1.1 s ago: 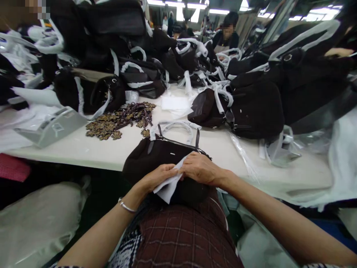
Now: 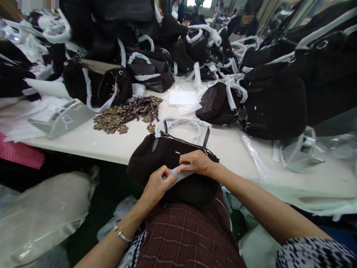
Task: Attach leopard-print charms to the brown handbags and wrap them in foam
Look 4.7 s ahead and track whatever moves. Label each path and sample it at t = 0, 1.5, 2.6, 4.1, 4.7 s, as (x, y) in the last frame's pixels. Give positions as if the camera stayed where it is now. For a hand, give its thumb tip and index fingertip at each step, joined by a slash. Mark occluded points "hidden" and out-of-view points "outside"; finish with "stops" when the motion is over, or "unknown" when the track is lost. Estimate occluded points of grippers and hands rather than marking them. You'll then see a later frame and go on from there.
white foam strap wrap: (178, 174) hidden (182, 175) (187, 170) (181, 178)
right hand: (177, 172)/(183, 167) (333, 152)/(333, 153) (178, 174)/(179, 169) (184, 179)/(185, 178) (185, 183)/(185, 181)

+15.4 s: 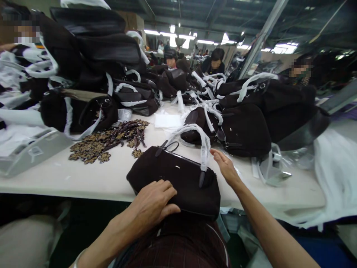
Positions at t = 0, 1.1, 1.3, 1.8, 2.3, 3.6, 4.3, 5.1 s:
dark brown handbag: (176, 181) (175, 190) stops
leopard-print charm: hidden (134, 149) (134, 149) (132, 144) (151, 185) (179, 231) (183, 215) (183, 199)
left hand: (178, 207)/(175, 197) (157, 162)/(161, 161) (129, 149)/(129, 152) (128, 140)/(128, 143) (151, 157)/(147, 163) (186, 187)/(179, 180) (183, 190)/(183, 187) (184, 185)/(183, 181)
right hand: (213, 156)/(209, 152) (216, 142)/(215, 142) (233, 155)/(231, 157) (218, 161)/(217, 161) (166, 170)/(162, 154) (184, 211)/(188, 197) (190, 193)/(190, 192) (186, 201)/(187, 195)

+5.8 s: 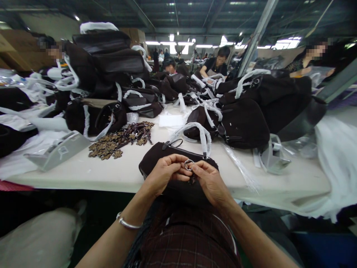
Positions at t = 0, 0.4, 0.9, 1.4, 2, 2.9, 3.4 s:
dark brown handbag: (177, 177) (177, 177) (177, 173) (176, 173) (176, 173) (171, 172) (171, 172)
leopard-print charm: (190, 171) (193, 173) (211, 175) (208, 171) (206, 168) (201, 173) (199, 166)
left hand: (187, 165)/(188, 162) (194, 166)/(192, 165) (204, 156)/(203, 156) (207, 157)/(207, 155) (207, 158)/(208, 157) (200, 167)/(201, 165) (205, 162)/(200, 165)
right hand: (194, 166)/(191, 168) (196, 167)/(195, 172) (217, 157)/(219, 164) (213, 156)/(214, 163) (213, 156)/(212, 161) (203, 168)/(206, 169) (194, 174)/(198, 171)

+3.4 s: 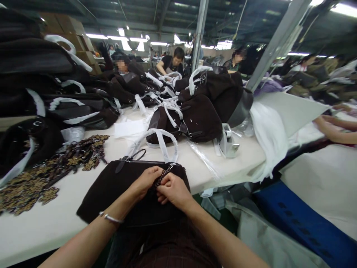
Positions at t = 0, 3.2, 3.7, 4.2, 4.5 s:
stack of white foam sheets: hidden (175, 189) (151, 130) (154, 108) (155, 110)
left hand: (168, 172)/(165, 176) (160, 160)/(163, 159) (165, 171)/(161, 173) (161, 171)/(161, 171) (161, 171)/(160, 172)
right hand: (158, 189)/(163, 184) (173, 158)/(173, 155) (168, 111)/(162, 114) (165, 86)/(158, 90) (194, 92)/(185, 95)

